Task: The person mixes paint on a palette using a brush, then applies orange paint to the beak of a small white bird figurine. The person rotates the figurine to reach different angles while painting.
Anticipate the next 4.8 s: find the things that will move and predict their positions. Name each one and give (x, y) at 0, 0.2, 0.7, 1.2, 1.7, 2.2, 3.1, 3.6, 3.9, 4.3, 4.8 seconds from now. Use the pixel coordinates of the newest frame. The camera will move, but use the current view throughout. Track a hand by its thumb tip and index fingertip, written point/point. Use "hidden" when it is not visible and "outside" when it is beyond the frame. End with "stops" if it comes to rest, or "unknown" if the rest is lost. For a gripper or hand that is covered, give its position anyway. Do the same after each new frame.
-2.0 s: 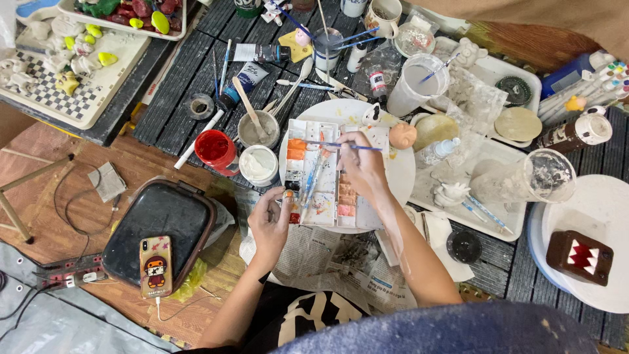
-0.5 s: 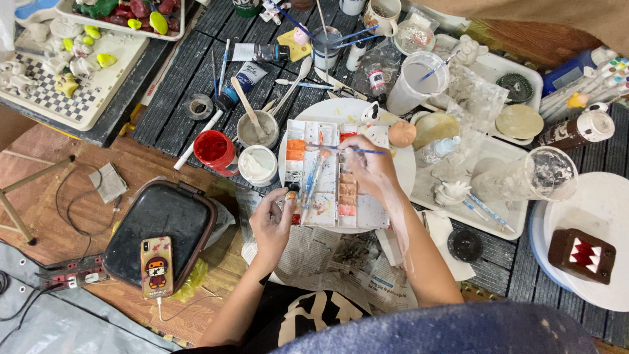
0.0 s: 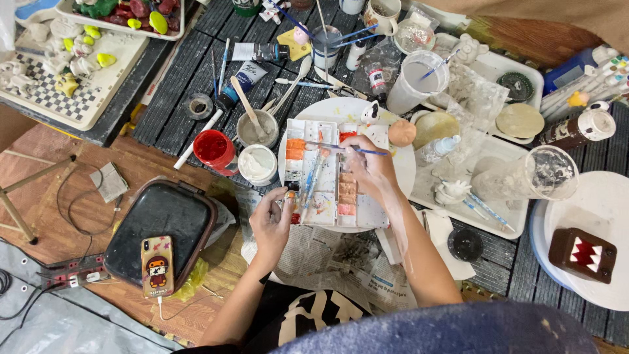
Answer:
blue-handled paintbrush: (346, 148) (347, 146) (340, 140) (344, 141) (337, 139) (337, 142) (336, 161) (341, 153) (339, 157) (343, 147) (344, 142)
right hand: (348, 152)/(343, 147) (348, 148)/(345, 145) (342, 136)/(337, 136) (346, 139)/(341, 136) (339, 138)/(334, 139) (344, 137)/(337, 134) (336, 166)/(330, 162) (344, 158)/(336, 156) (342, 162)/(333, 163) (344, 152)/(335, 148) (344, 142)/(338, 141)

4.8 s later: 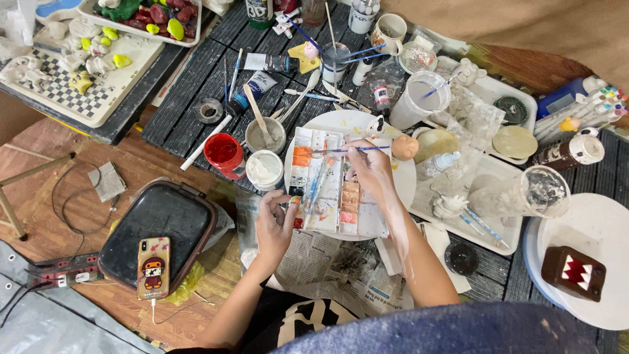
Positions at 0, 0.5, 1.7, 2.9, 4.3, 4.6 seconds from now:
blue-handled paintbrush: (349, 149) (350, 157) (321, 187) (323, 191) (333, 192) (341, 175)
right hand: (349, 149)/(343, 148) (354, 157)/(347, 157) (324, 193)/(324, 188) (324, 199)/(320, 185) (327, 195)/(327, 190) (338, 176)/(338, 176)

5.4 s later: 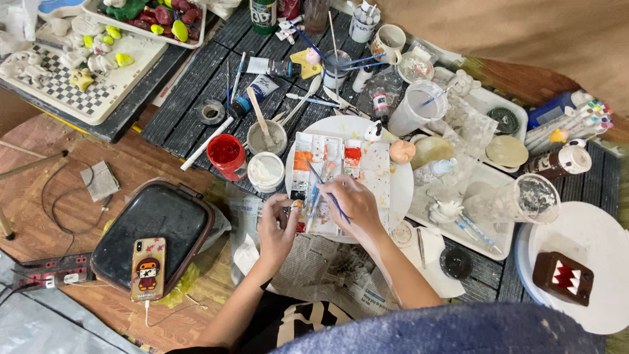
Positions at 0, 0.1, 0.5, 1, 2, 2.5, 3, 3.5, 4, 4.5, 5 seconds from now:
blue-handled paintbrush: (328, 192) (327, 193) (331, 197) (388, 185) (381, 174) (406, 206) (397, 204) (401, 211) (399, 204) (390, 204) (378, 210)
small white bird figurine with orange beak: (295, 206) (297, 205) (296, 205) (290, 202) (313, 202) (345, 209) (355, 211) (358, 209) (356, 211) (351, 202) (358, 204)
left hand: (295, 209)/(283, 196) (296, 210)/(284, 197) (296, 209)/(284, 196) (292, 207)/(281, 195) (315, 205)/(303, 192) (346, 215)/(334, 194) (354, 217)/(343, 198) (357, 215)/(344, 197) (357, 213)/(348, 204) (346, 205)/(336, 195) (355, 211)/(344, 208)
right hand: (325, 193)/(326, 189) (323, 194)/(322, 188) (328, 203)/(324, 194) (380, 195)/(383, 195) (381, 189)/(378, 184) (374, 212)/(396, 218) (366, 214)/(390, 220) (370, 217)/(394, 223) (367, 209)/(390, 217) (350, 213)/(364, 219) (359, 211)/(370, 215)

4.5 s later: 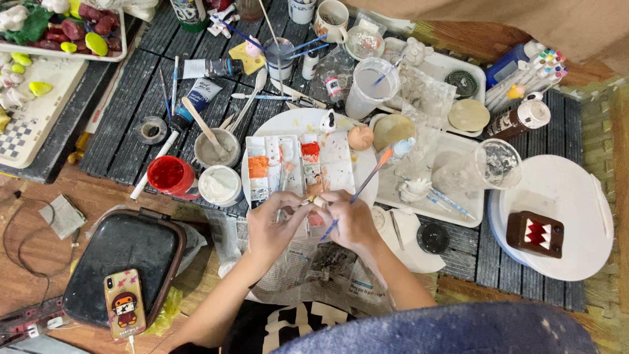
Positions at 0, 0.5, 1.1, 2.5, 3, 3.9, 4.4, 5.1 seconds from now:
blue-handled paintbrush: (357, 195) (347, 201) (350, 187) (312, 156) (314, 152) (318, 148) (315, 157) (304, 143)
small white bird figurine with orange beak: (316, 201) (323, 205) (325, 193) (236, 100) stops
left hand: (309, 207)/(298, 199) (319, 212)/(306, 212) (322, 198)/(308, 200) (260, 204)/(254, 196) stops
right hand: (319, 211)/(333, 216) (329, 206)/(340, 208) (333, 188)/(335, 191) (307, 155)/(304, 158) (307, 151)/(303, 155) (312, 146)/(310, 150) (312, 156)/(309, 157) (299, 139)/(294, 148)

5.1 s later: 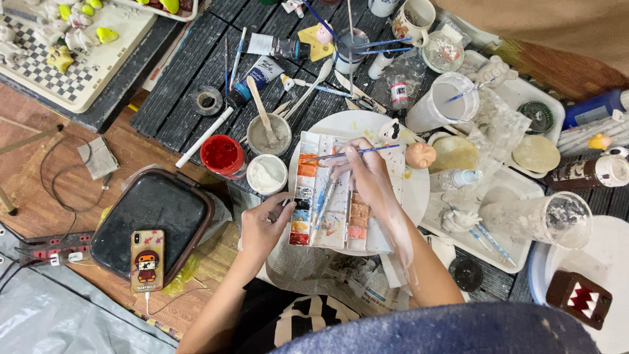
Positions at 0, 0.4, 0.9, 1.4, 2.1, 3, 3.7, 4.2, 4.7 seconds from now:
blue-handled paintbrush: (354, 151) (354, 164) (352, 179) (349, 179) (333, 179) (296, 193) (295, 192) stops
small clear spray bottle: (456, 179) (456, 179) (456, 179) (456, 179) (456, 179) (456, 182) (345, 164) (329, 153) (325, 153)
left hand: (292, 206)/(290, 195) (292, 206)/(289, 195) (292, 205)/(289, 194) (292, 205)/(290, 194) (315, 221)/(314, 209) (285, 225)/(283, 216) (282, 228)/(281, 221) (278, 224)/(277, 219) (277, 223)/(274, 217)
right hand: (350, 147)/(341, 153) (349, 163)/(352, 158) (343, 181)/(341, 173) (344, 180)/(342, 176) (335, 203)/(325, 199) (434, 187)/(463, 178) (352, 194)/(328, 159) (348, 172)/(310, 145) (344, 175)/(307, 150)

